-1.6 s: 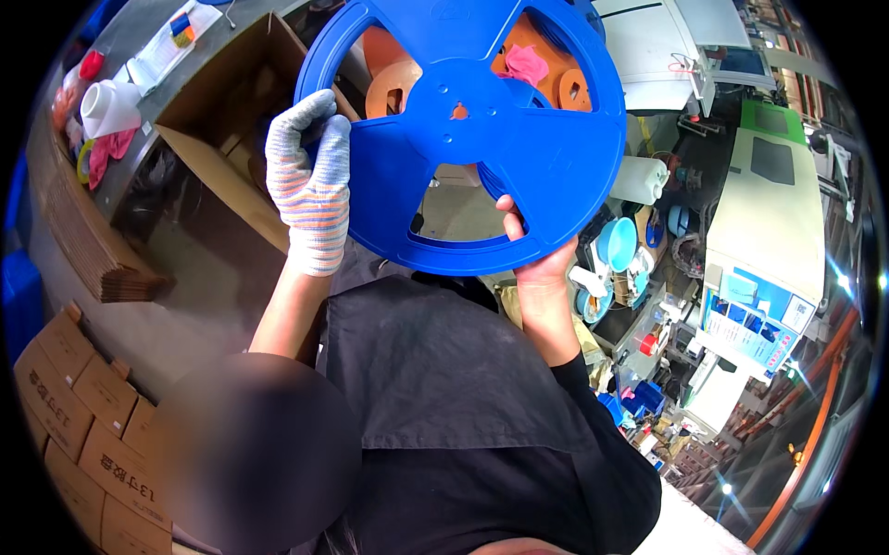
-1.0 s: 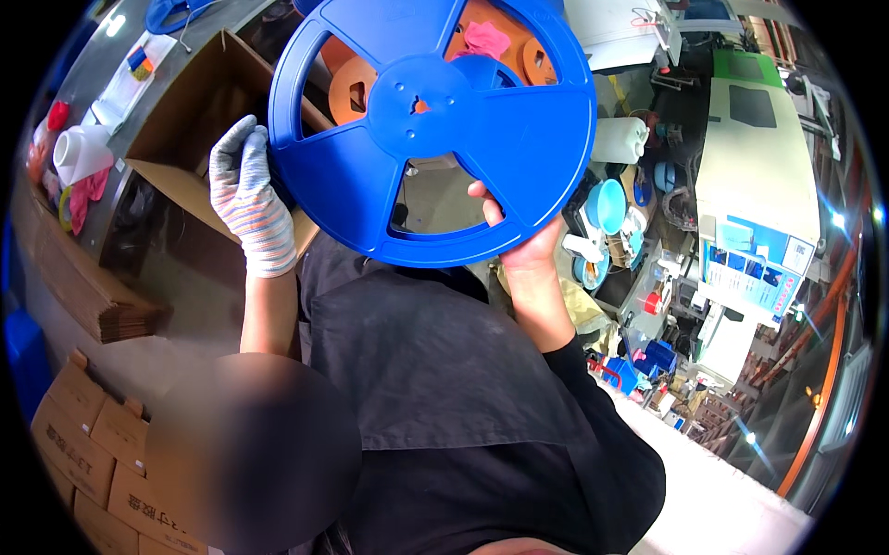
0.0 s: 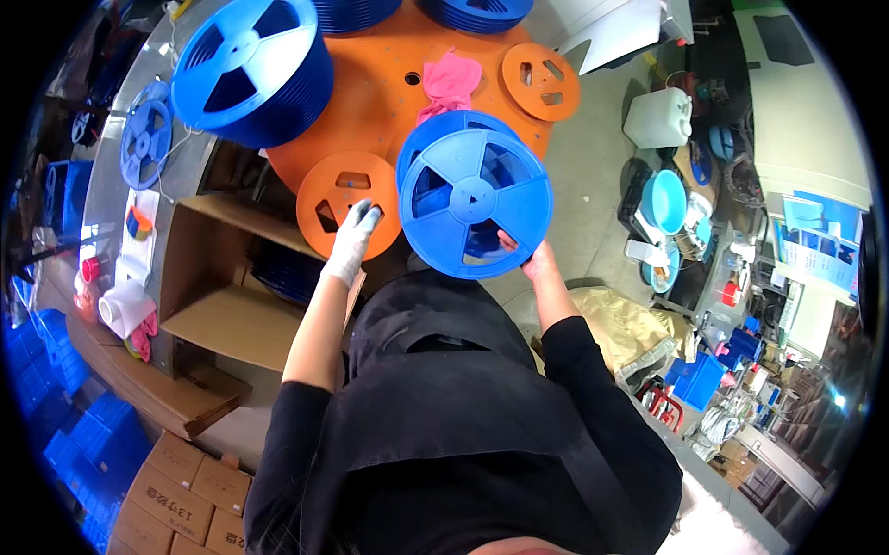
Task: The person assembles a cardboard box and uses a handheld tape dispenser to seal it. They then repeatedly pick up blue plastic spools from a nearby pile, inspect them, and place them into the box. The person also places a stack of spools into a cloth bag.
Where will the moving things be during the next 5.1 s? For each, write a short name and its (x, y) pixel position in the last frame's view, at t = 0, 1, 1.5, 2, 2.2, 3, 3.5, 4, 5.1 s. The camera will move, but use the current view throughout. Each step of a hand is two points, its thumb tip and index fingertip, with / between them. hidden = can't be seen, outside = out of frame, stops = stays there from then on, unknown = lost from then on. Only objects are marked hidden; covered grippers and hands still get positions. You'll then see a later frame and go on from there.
blue plastic spool: (474, 200) (494, 206) (496, 170) stops
brown cardboard box: hidden hidden (167, 404) (167, 404) (167, 404) (146, 393) (146, 395) (165, 421) (324, 480)
left hand: (375, 209)/(368, 198) (441, 178)/(413, 159) (314, 381)/(300, 380) (299, 466)/(296, 462) (291, 464)/(289, 459) (183, 397)/(179, 398) (186, 414)/(176, 412) (223, 455)/(215, 450) (422, 516)/(411, 516)
right hand: (525, 224)/(514, 219) (571, 203)/(559, 213) (382, 188)/(376, 155) (284, 444)/(270, 447) (265, 421)/(258, 411) (199, 359)/(200, 346) (216, 353)/(220, 341) (219, 393)/(215, 384) (265, 468)/(241, 463)

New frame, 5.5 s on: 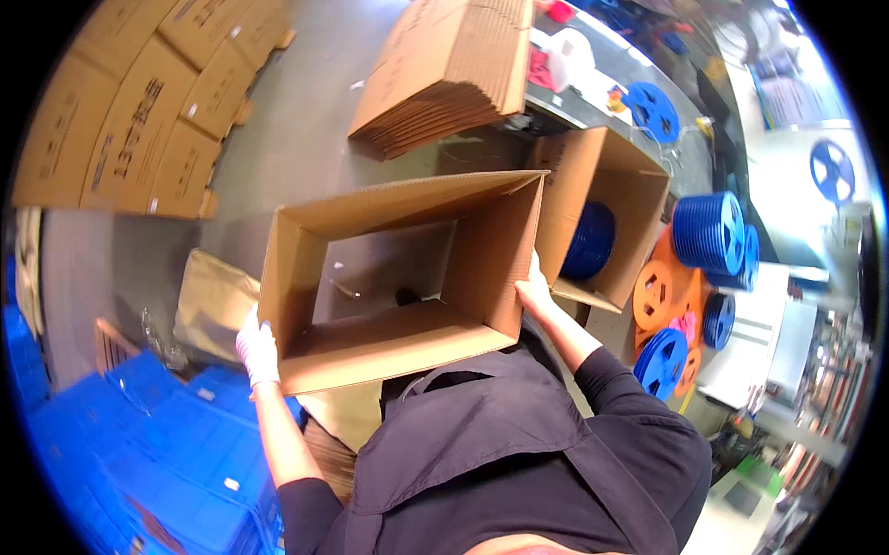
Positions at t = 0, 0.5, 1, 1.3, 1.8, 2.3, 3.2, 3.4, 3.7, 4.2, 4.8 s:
brown cardboard box: (400, 277) (423, 223) (410, 214) (416, 222) (416, 222) (416, 222) (416, 222) (416, 222) (416, 222) (415, 203) (397, 214)
blue and orange tape dispenser: (618, 100) (618, 100) (618, 100) (618, 100) (617, 107) (614, 110) (612, 170) (577, 157) (538, 83) (466, 135) (420, 172)
white paper slip: hidden hidden hidden (628, 103) (627, 115) (596, 87) hidden hidden hidden hidden hidden
left hand: (263, 323)/(259, 303) (336, 184)/(338, 207) (353, 238)/(343, 226) (313, 291)/(284, 296) (347, 292)/(315, 295) (514, 112)/(509, 92) (583, 84)/(566, 73) (511, 129)/(512, 106) (326, 265)/(307, 249) (347, 173)/(321, 169) (321, 176)/(305, 171)
right hand: (520, 282)/(529, 243) (457, 256)/(480, 228) (567, 196)/(563, 195) (630, 113)/(634, 117) (622, 110)/(618, 109) (635, 125)/(618, 116) (634, 186)/(610, 184) (597, 169)/(577, 172) (540, 108)/(540, 103) (478, 146)/(476, 142) (428, 192)/(425, 185)

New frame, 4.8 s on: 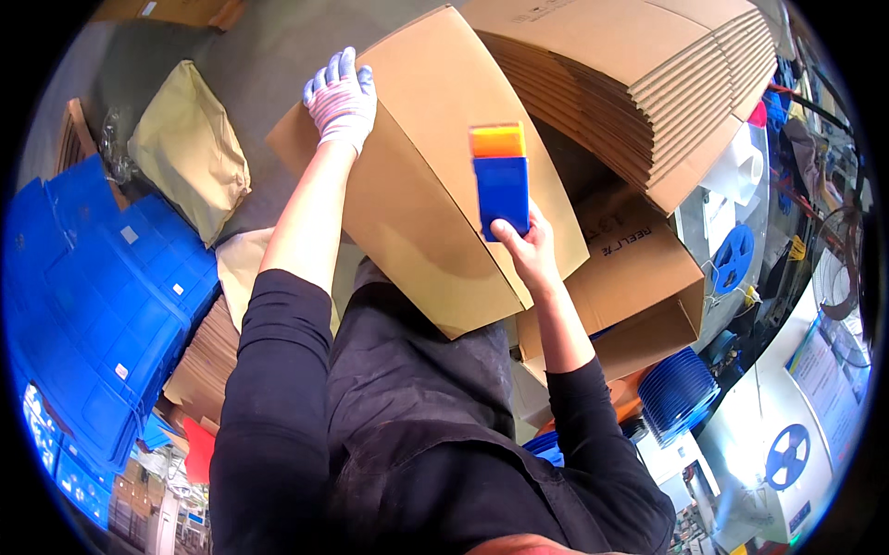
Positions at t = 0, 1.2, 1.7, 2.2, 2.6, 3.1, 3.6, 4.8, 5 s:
brown cardboard box: (431, 173) (403, 163) (403, 163) (403, 163) (422, 173) (430, 186) (427, 181) (463, 175) (467, 167)
blue and orange tape dispenser: (501, 180) (436, 186) (438, 188) (411, 171) (412, 170) (416, 185) (549, 383) (627, 221) (691, 194)
left hand: (366, 69)/(348, 49) (408, 127)/(416, 147) (397, 109)/(416, 149) (309, 19)/(308, 31) (344, 80)/(343, 74) (392, 90)/(402, 51) (481, 218)/(501, 180) (452, 204)/(478, 169) (447, 203)/(472, 169)
right hand: (491, 221)/(493, 196) (436, 221)/(441, 214) (437, 222)/(441, 213) (409, 198)/(419, 199) (407, 187)/(411, 189) (421, 204)/(433, 206) (547, 398)/(554, 400) (620, 233)/(624, 232) (680, 214)/(705, 226)

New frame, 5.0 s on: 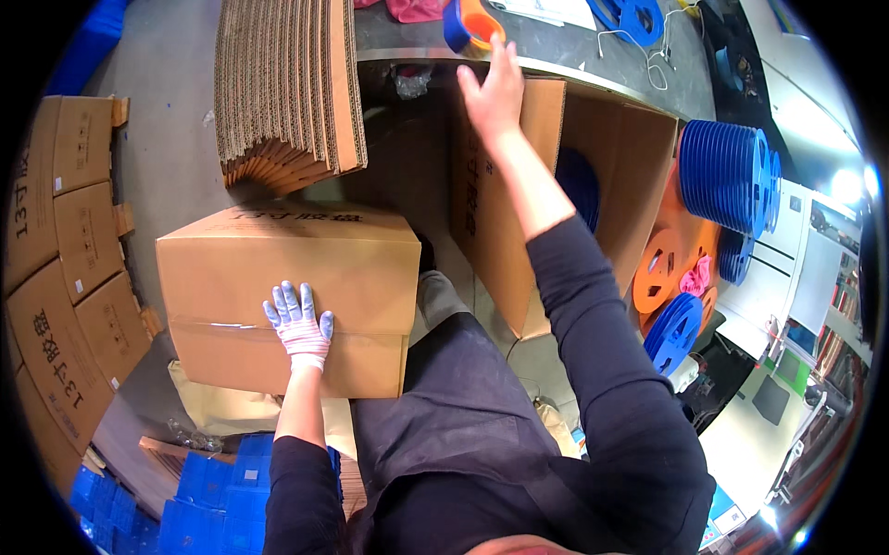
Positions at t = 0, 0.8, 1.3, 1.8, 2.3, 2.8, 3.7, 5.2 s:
brown cardboard box: (289, 302) (294, 317) (285, 482) (175, 371) (294, 407) (273, 404) (281, 425) (451, 245)
left hand: (328, 313)/(305, 284) (181, 306)/(175, 303) (227, 507)/(228, 492) (272, 510)/(268, 488) (302, 435)/(283, 443) (318, 403)/(286, 418) (359, 423)/(362, 409) (369, 269)/(353, 239)
right hand: (462, 70)/(498, 37) (413, 283)/(438, 269) (301, 461)/(296, 431) (514, 516)/(503, 505) (525, 410)/(522, 399) (384, 382)/(378, 364) (327, 431)/(312, 388) (536, 244)/(548, 225)

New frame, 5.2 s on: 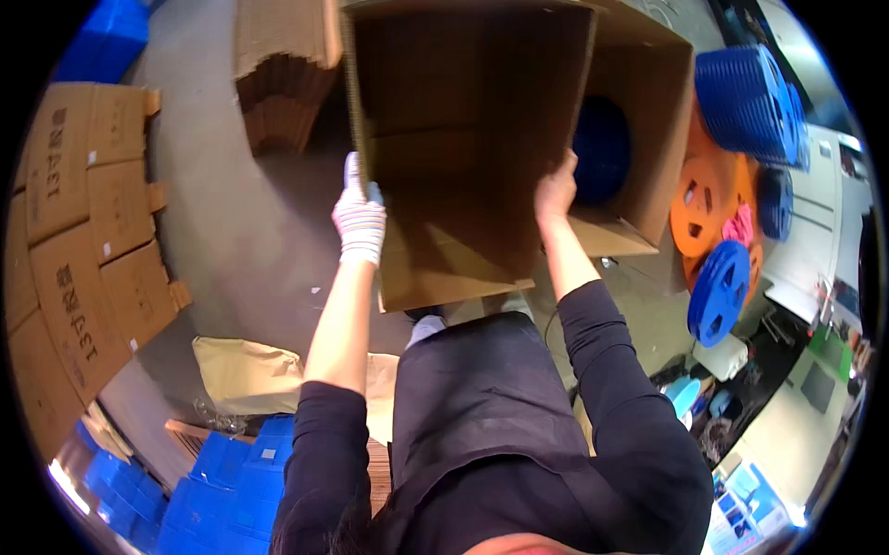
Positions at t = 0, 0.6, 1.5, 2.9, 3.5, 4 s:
brown cardboard box: (461, 153) (422, 158) (396, 159) (409, 154) (537, 87) (537, 87)
stack of blue plastic spools: (599, 150) (599, 150) (576, 147) (577, 158) (678, 304) (689, 334)
left hand: (380, 183)/(364, 150) (344, 202)/(334, 189) (339, 206)/(326, 201) (342, 201)/(318, 188) (606, 114)/(604, 169) (640, 128)/(634, 150)
right hand: (559, 171)/(569, 151) (591, 195)/(593, 186) (556, 161)/(587, 146) (611, 178)/(615, 177) (705, 370)/(695, 348) (726, 393)/(736, 345)

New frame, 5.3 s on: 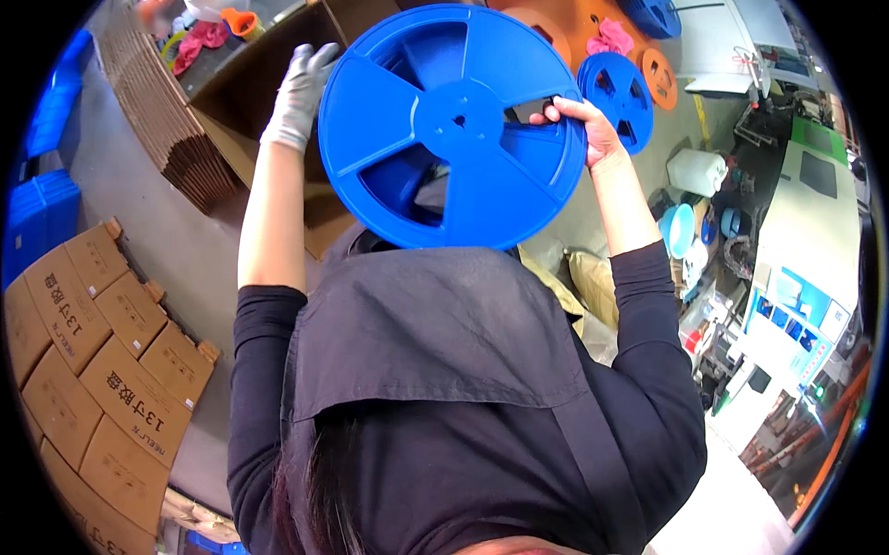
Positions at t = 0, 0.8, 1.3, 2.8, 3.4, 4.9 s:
stack of blue plastic spools: (456, 125) (481, 108) (412, 102) (476, 130) (497, 105) (440, 75)
blue plastic spools: hidden hidden (377, 112) (275, 150) (251, 146) (316, 128)
left hand: (305, 66)/(347, 56) (266, 176)/(270, 157) (410, 137)/(345, 99) (248, 185)/(321, 134) (228, 185)/(289, 127) (355, 141)/(370, 107)
right hand: (558, 101)/(548, 99) (590, 137)/(567, 121) (517, 150)/(489, 127) (605, 136)/(563, 141) (640, 144)/(597, 141) (508, 128)/(482, 125)

